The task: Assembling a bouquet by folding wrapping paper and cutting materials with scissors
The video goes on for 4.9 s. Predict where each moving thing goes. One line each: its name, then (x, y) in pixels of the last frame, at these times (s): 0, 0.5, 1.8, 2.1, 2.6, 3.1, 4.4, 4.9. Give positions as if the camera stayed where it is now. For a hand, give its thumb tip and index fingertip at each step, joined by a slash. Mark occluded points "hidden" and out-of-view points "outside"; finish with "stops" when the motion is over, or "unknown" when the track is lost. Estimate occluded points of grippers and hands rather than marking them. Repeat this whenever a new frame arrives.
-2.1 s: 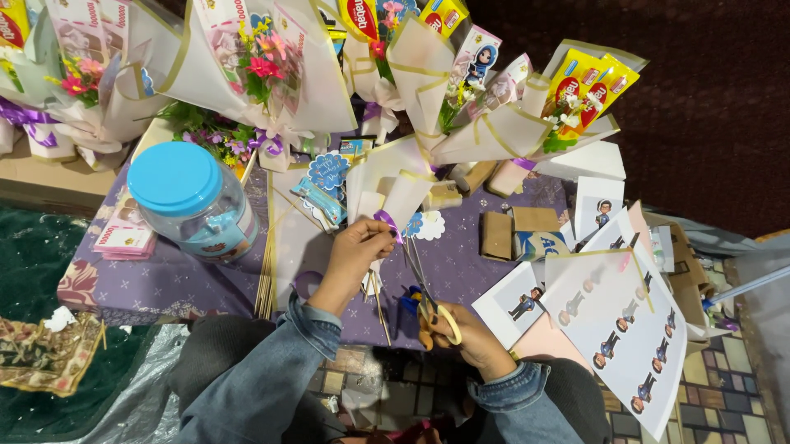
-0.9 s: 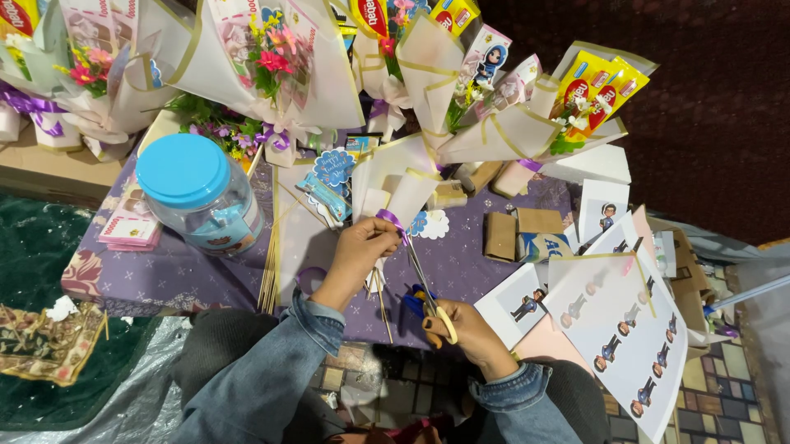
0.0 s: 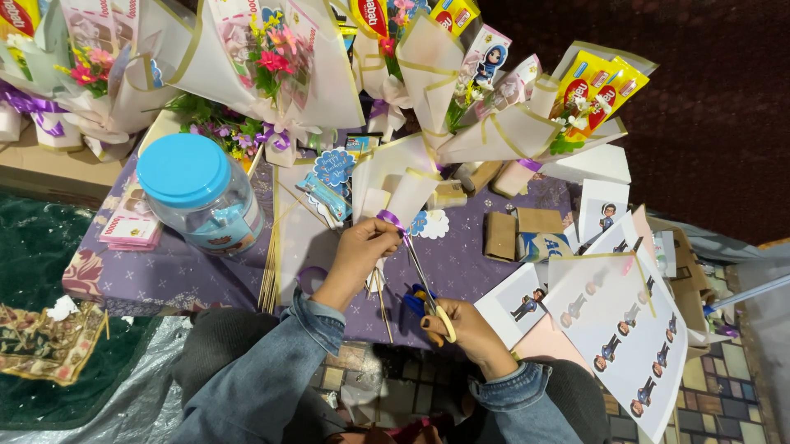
left hand: (398, 239)/(398, 236) (398, 241)/(397, 238) (389, 227)/(390, 230) (390, 230)/(392, 230) (393, 233)/(395, 235) (397, 237)/(397, 243) (405, 243)/(402, 251) (406, 246)/(404, 254)
right hand: (421, 318)/(440, 332) (421, 317)/(441, 330) (420, 321)/(439, 330) (420, 322)/(440, 332) (425, 318)/(433, 330) (427, 319)/(438, 331) (428, 316)/(416, 316) (427, 313)/(424, 319)

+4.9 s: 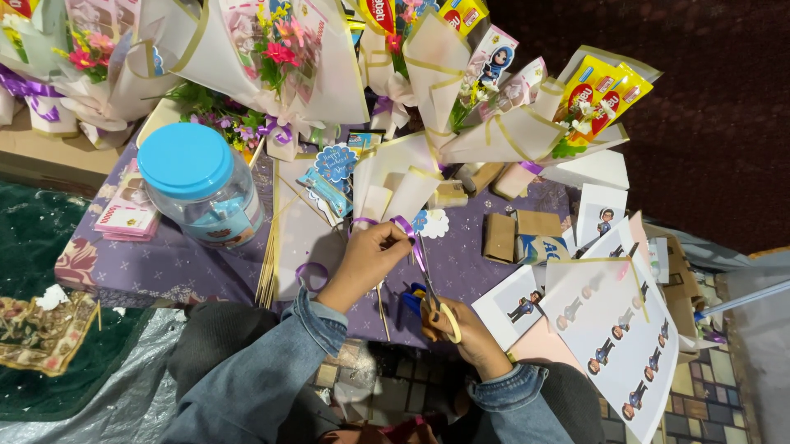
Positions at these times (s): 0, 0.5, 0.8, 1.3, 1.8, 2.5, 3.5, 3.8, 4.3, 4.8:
left hand: (409, 244)/(406, 253) (409, 245)/(407, 253) (410, 244)/(406, 254) (407, 243)/(406, 253) (395, 221)/(402, 244) (395, 223)/(396, 215) (395, 222)/(394, 220) (395, 222)/(394, 220) (395, 224)/(394, 223) (399, 229)/(400, 229)
right hand: (428, 312)/(423, 318) (427, 313)/(419, 317) (427, 313)/(421, 319) (425, 313)/(428, 317) (425, 317)/(436, 325) (423, 318)/(440, 326) stops

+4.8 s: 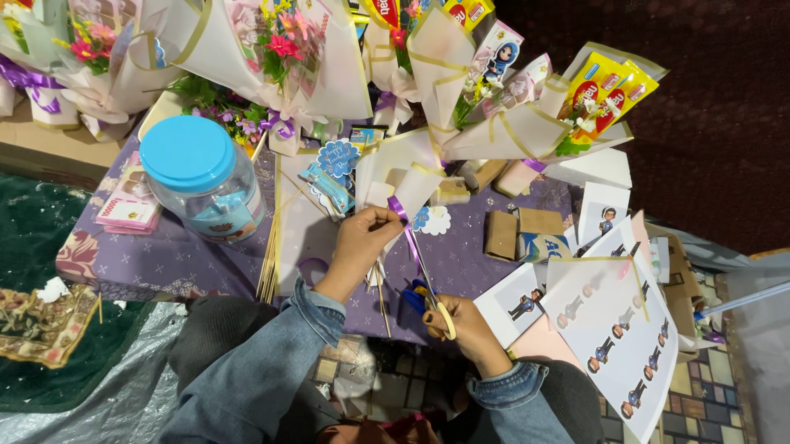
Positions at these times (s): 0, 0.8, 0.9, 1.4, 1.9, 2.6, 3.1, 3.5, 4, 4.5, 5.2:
left hand: (401, 225)/(401, 224) (400, 219)/(402, 216) (398, 217)/(401, 216) (398, 220)/(400, 219) (403, 225)/(402, 224) (401, 225)/(401, 225) (395, 216)/(397, 203) (391, 214)/(386, 196) (395, 215)/(392, 199) (402, 223)/(399, 208) (402, 224)/(400, 209)

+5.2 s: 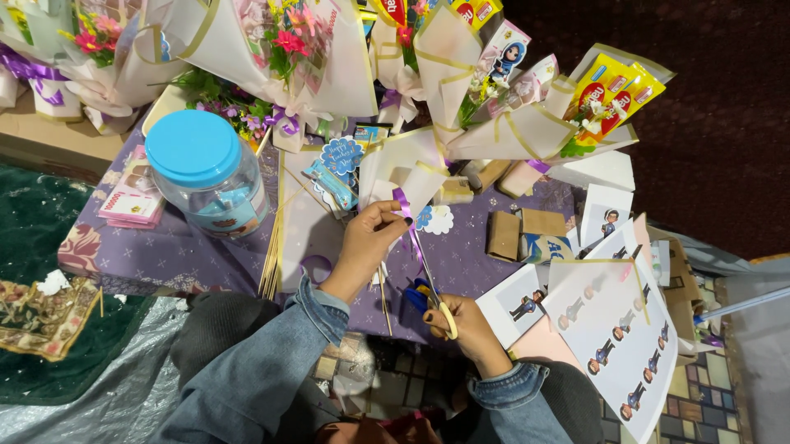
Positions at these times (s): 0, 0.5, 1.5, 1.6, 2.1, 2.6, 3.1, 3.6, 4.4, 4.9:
left hand: (407, 223)/(404, 208) (401, 217)/(400, 204) (401, 210)/(402, 203) (401, 208)/(402, 203) (408, 213)/(404, 209) (404, 216)/(392, 202) (403, 219)/(389, 206) (404, 219)/(389, 207) (403, 217)/(390, 206) (407, 224)/(393, 211)

